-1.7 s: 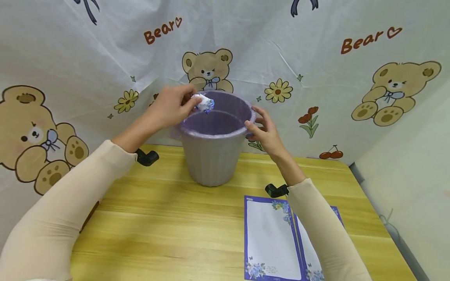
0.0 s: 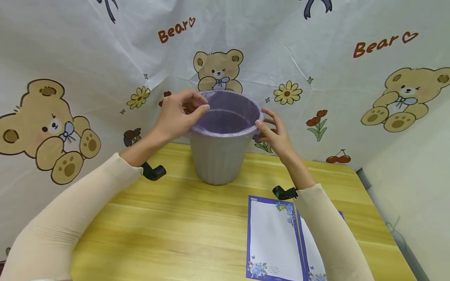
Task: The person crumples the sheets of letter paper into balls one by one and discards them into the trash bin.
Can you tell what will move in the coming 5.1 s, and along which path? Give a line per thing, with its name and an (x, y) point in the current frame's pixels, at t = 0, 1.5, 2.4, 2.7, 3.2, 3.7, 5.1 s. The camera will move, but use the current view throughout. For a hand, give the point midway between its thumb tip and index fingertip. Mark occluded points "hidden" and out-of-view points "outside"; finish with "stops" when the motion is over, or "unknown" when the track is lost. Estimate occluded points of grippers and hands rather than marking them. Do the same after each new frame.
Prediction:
purple-bordered floral letter paper: (274, 237) (274, 237) (267, 237) (256, 236) (244, 235) stops
left hand: (209, 106) (222, 192) (229, 218) (228, 224) (228, 229) (226, 231) (230, 229)
right hand: (264, 115) (282, 192) (284, 238) (273, 237) (261, 236) (264, 236) (265, 237)

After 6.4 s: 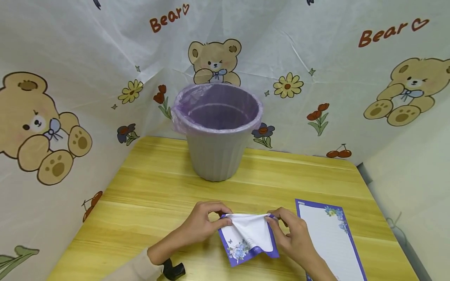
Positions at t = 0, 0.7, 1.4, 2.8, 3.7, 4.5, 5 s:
purple-bordered floral letter paper: (248, 233) (248, 229) (243, 227) (247, 224) (244, 223) (236, 216) (236, 221)
left hand: (236, 222) (234, 218) (240, 219) (241, 213) (245, 223) (240, 212) (242, 218)
right hand: (272, 222) (269, 219) (252, 219) (257, 221) (252, 230) (247, 221) (250, 221)

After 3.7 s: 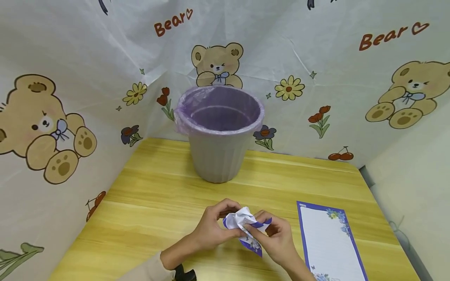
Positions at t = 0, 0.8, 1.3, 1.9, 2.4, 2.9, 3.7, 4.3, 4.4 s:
purple-bordered floral letter paper: (245, 224) (237, 216) (237, 221) (249, 216) (241, 221) (243, 221) (239, 219) (245, 221) (248, 221)
left hand: (247, 223) (242, 213) (243, 219) (241, 213) (242, 217) (245, 217) (241, 212) stops
right hand: (253, 230) (248, 221) (252, 222) (268, 214) (254, 222) (257, 223) (247, 230) (259, 224) (260, 225)

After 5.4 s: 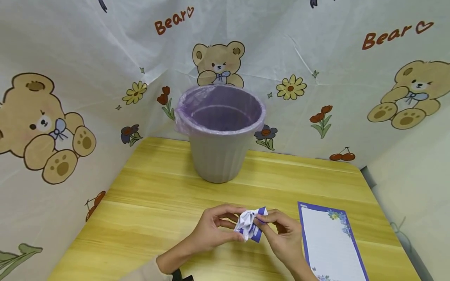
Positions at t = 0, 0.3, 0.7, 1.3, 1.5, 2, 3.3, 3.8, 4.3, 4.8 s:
purple-bordered floral letter paper: (250, 223) (247, 229) (245, 219) (250, 222) (252, 222) (250, 224) (245, 226) (248, 237) (253, 232) (243, 232)
left hand: (247, 226) (243, 229) (240, 218) (243, 220) (243, 222) (243, 225) (241, 229) (245, 239) (247, 226) (241, 229)
right hand: (259, 223) (254, 227) (248, 224) (248, 222) (250, 223) (251, 230) (252, 228) (255, 238) (264, 237) (254, 241)

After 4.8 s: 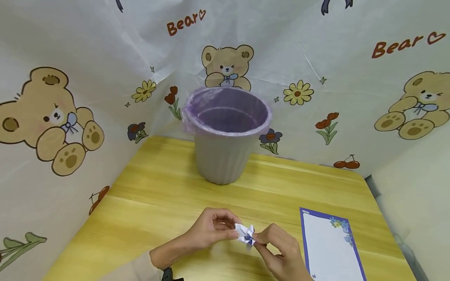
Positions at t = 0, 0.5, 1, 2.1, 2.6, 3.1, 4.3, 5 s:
purple-bordered floral letter paper: (245, 234) (239, 228) (236, 216) (240, 236) (240, 224) (243, 223) (234, 225) (229, 222)
left hand: (242, 231) (236, 229) (232, 217) (236, 238) (237, 224) (244, 223) (235, 225) (230, 222)
right hand: (256, 244) (248, 234) (243, 224) (245, 242) (247, 229) (252, 227) (260, 206) (270, 176)

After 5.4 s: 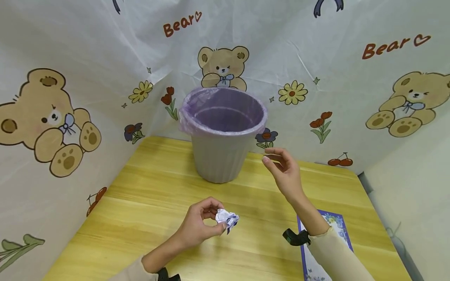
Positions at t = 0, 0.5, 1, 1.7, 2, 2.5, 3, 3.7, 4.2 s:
purple-bordered floral letter paper: (227, 219) (226, 221) (225, 224) (227, 225) (224, 218) (211, 203) (209, 186) (206, 160) (203, 141)
left hand: (228, 220) (227, 222) (225, 225) (228, 226) (224, 218) (211, 203) (209, 188) (204, 160) (199, 141)
right hand: (269, 156) (275, 128) (267, 114) stops

